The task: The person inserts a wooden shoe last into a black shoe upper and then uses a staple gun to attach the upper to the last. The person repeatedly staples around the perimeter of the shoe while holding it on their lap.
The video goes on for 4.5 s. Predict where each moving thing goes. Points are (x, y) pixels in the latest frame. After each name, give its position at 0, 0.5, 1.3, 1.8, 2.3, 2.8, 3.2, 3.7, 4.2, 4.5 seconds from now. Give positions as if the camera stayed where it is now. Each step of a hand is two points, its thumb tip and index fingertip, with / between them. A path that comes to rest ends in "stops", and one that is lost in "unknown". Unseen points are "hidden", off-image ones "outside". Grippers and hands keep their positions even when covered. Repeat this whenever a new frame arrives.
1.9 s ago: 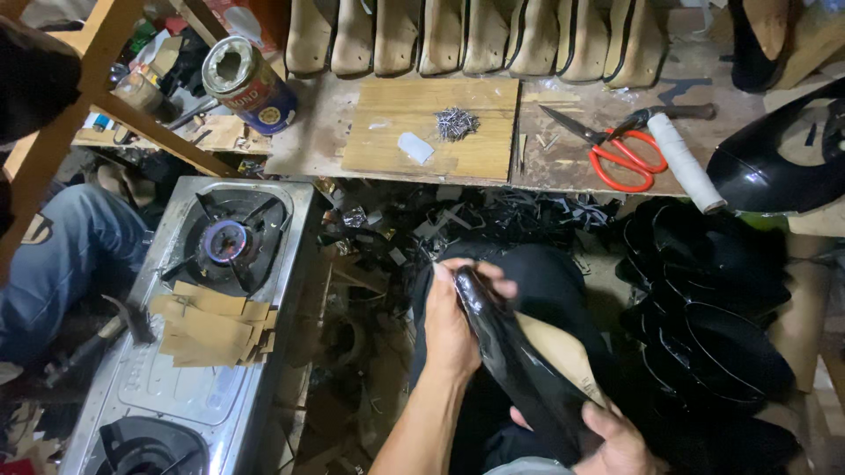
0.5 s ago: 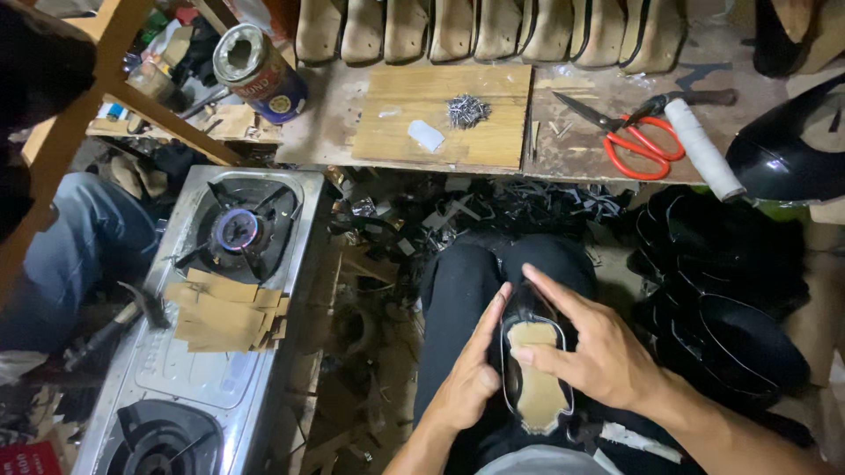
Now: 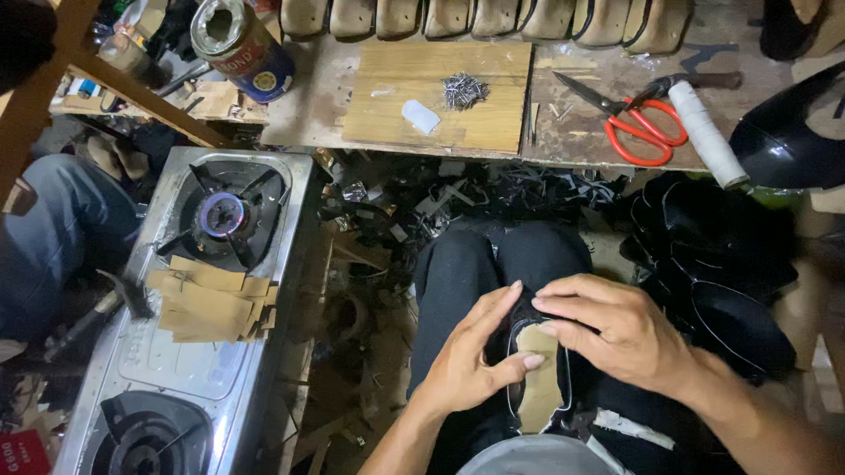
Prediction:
black shoe upper on a wooden last: (539, 365) (545, 364) (542, 365) (536, 365) (532, 366) (511, 353) (513, 355) (525, 356) (530, 354) (524, 348)
metal pincers with white-wrapped handles: (614, 425) (614, 425) (614, 425) (614, 425) (614, 425) (597, 435) (593, 356) (564, 342) (553, 312) (545, 308)
left hand: (534, 365)/(519, 286) (540, 369)/(529, 285) (544, 356)/(525, 285) (536, 356)/(518, 277) (531, 341)/(516, 284) (505, 309)/(475, 263) (506, 317)/(475, 266) (524, 327)/(489, 270) (534, 325)/(496, 268) (520, 320)/(489, 266)
right hand: (552, 331)/(541, 305) (575, 332)/(555, 309) (562, 325)/(553, 306) (547, 338)/(531, 295) (533, 326)/(527, 294) (598, 463)/(588, 404) (601, 383)/(604, 337) (577, 359)/(554, 334) (598, 340)/(550, 281) (570, 334)/(544, 284)

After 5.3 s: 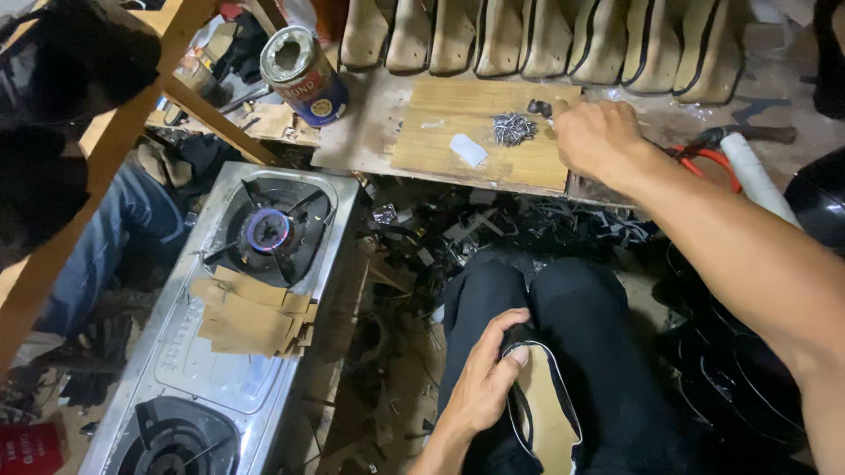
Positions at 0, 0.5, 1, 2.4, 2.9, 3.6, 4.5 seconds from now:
black shoe upper on a wooden last: (541, 400) (564, 410) (623, 442) (605, 449) (610, 452) (608, 451) (602, 437)
metal pincers with white-wrapped handles: (554, 115) (625, 345) (722, 460) (696, 472) (697, 465) (669, 462) (654, 438)
left hand: (520, 356)/(523, 316) (546, 353)/(543, 319) (625, 421)/(616, 348) (598, 416)/(597, 360) (604, 420)/(599, 365) (604, 424)/(599, 357) (595, 406)/(596, 344)
right hand: (563, 121)/(559, 109) (612, 357)/(611, 364) (685, 460)/(669, 461) (665, 462)/(628, 454) (665, 456)/(655, 471) outside/(624, 458) (628, 448)/(611, 400)

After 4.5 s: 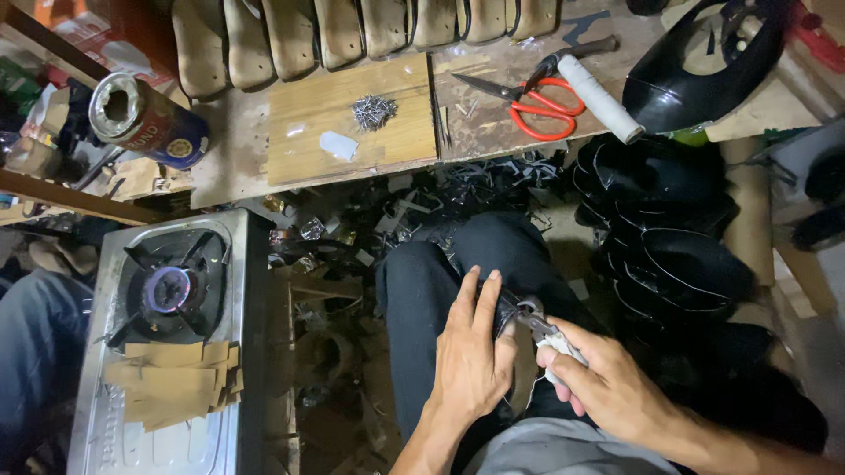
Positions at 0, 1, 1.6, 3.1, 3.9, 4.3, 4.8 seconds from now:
black shoe upper on a wooden last: (518, 354) (510, 358) (500, 359) (520, 370) (530, 362) (521, 353) (536, 372)
metal pincers with white-wrapped handles: (548, 336) (581, 381) (572, 364) (582, 368) (581, 354) (570, 341) (626, 369)
left hand: (507, 329)/(491, 274) (489, 340)/(476, 294) (471, 328)/(466, 295) (497, 303)/(525, 317) (521, 285)/(530, 299) (507, 278)/(526, 297) (526, 381)/(497, 300)
right hand: (546, 355)/(528, 319) (601, 405)/(579, 376) (564, 383)/(566, 382) (579, 387)/(556, 363) (594, 373)/(557, 334) (588, 361)/(550, 326) (643, 393)/(601, 352)

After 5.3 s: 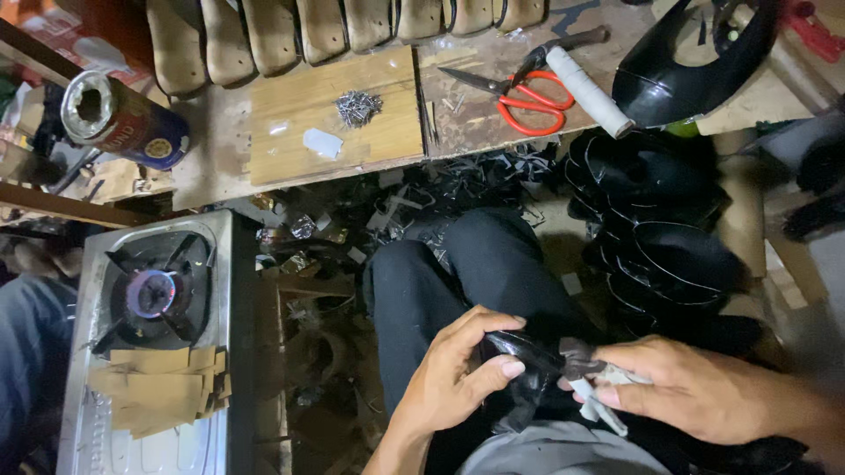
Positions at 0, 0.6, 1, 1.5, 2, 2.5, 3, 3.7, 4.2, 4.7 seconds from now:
black shoe upper on a wooden last: (526, 376) (496, 359) (495, 359) (497, 352) (509, 306) (183, 299) (78, 266) (442, 279) (451, 265) (458, 261)
metal pincers with white-wrapped handles: (594, 379) (564, 360) (557, 362) (573, 366) (595, 308) (537, 332) (540, 332) (524, 324) (486, 309) (485, 292)
left hand: (518, 365)/(518, 326) (490, 336)/(492, 308) (489, 334)/(489, 306) (497, 317)/(495, 294) (504, 379)/(498, 322) (241, 351)/(214, 330) (134, 296)/(43, 294) (391, 303)/(389, 275) (437, 286)/(424, 253) (445, 296)/(439, 261)
right hand: (604, 395)/(576, 392) (556, 376)/(534, 347) (549, 375)/(534, 361) (573, 381)/(560, 372) (584, 316)/(572, 314) (534, 332)/(532, 327) (531, 328)/(533, 326) (516, 344)/(510, 326) (488, 316)/(480, 308) (491, 307)/(486, 277)

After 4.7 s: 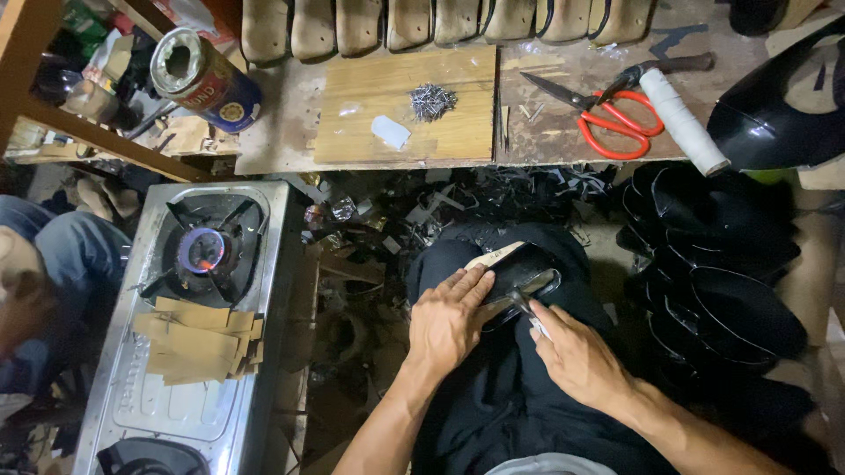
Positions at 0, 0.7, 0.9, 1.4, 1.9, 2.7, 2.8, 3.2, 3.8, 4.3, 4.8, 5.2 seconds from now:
metal pincers with white-wrapped handles: (531, 317) (546, 318) (557, 305) (554, 298) (537, 306) (497, 343) (497, 343) (502, 346) (518, 317) (507, 323) (506, 322) (514, 348)
left hand: (489, 312)/(490, 276) (504, 300)/(505, 264) (501, 302)/(503, 265) (505, 293)/(499, 252) (482, 290)/(482, 261) (458, 338)/(462, 299) (458, 330)/(462, 293) (471, 324)/(475, 291) (470, 308)/(470, 280) (460, 317)/(465, 277) (467, 316)/(459, 288) (472, 344)/(462, 281)
right hand: (536, 333)/(534, 301) (548, 328)/(534, 316) (560, 314)/(556, 287) (559, 306)/(562, 286) (538, 319)/(551, 328) (516, 368)/(497, 327) (514, 360)/(498, 322) (509, 354)/(510, 344) (522, 323)/(526, 311) (505, 333)/(518, 334) (504, 329)/(518, 332) (503, 347)/(510, 335)

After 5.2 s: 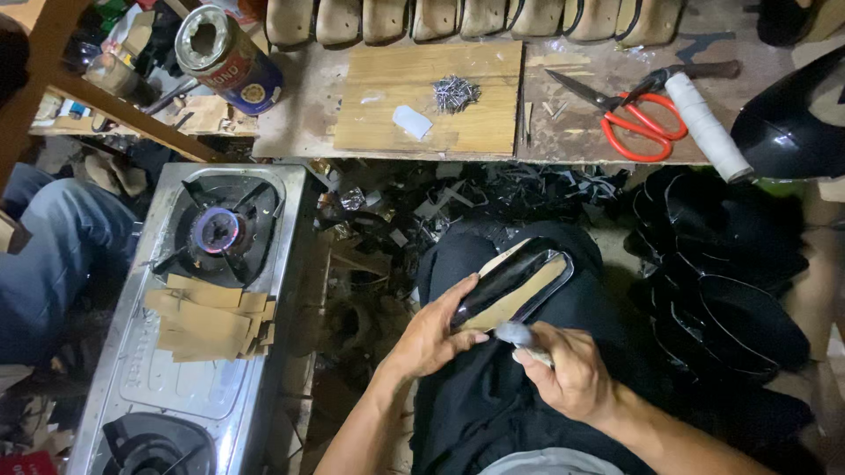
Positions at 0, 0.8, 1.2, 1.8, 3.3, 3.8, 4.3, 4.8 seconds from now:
black shoe upper on a wooden last: (515, 286) (514, 286) (529, 280) (515, 268) (523, 267) (524, 267) (524, 271) (520, 265)
metal pincers with white-wrapped handles: (527, 347) (505, 349) (555, 358) (519, 328) (554, 304) (560, 306) (548, 296) (552, 277)
left hand: (483, 341)/(475, 278) (463, 334)/(471, 279) (559, 252)/(560, 200) (472, 315)/(479, 279) (521, 285)/(517, 247) (532, 272)/(524, 248) (513, 286)/(521, 238) (470, 291)/(469, 253)
right hand: (516, 346)/(522, 334) (505, 358)/(516, 356) (544, 365)/(532, 356) (522, 339)/(514, 318) (553, 313)/(557, 312) (559, 316)/(561, 314) (551, 305)/(561, 305) (554, 284)/(565, 293)

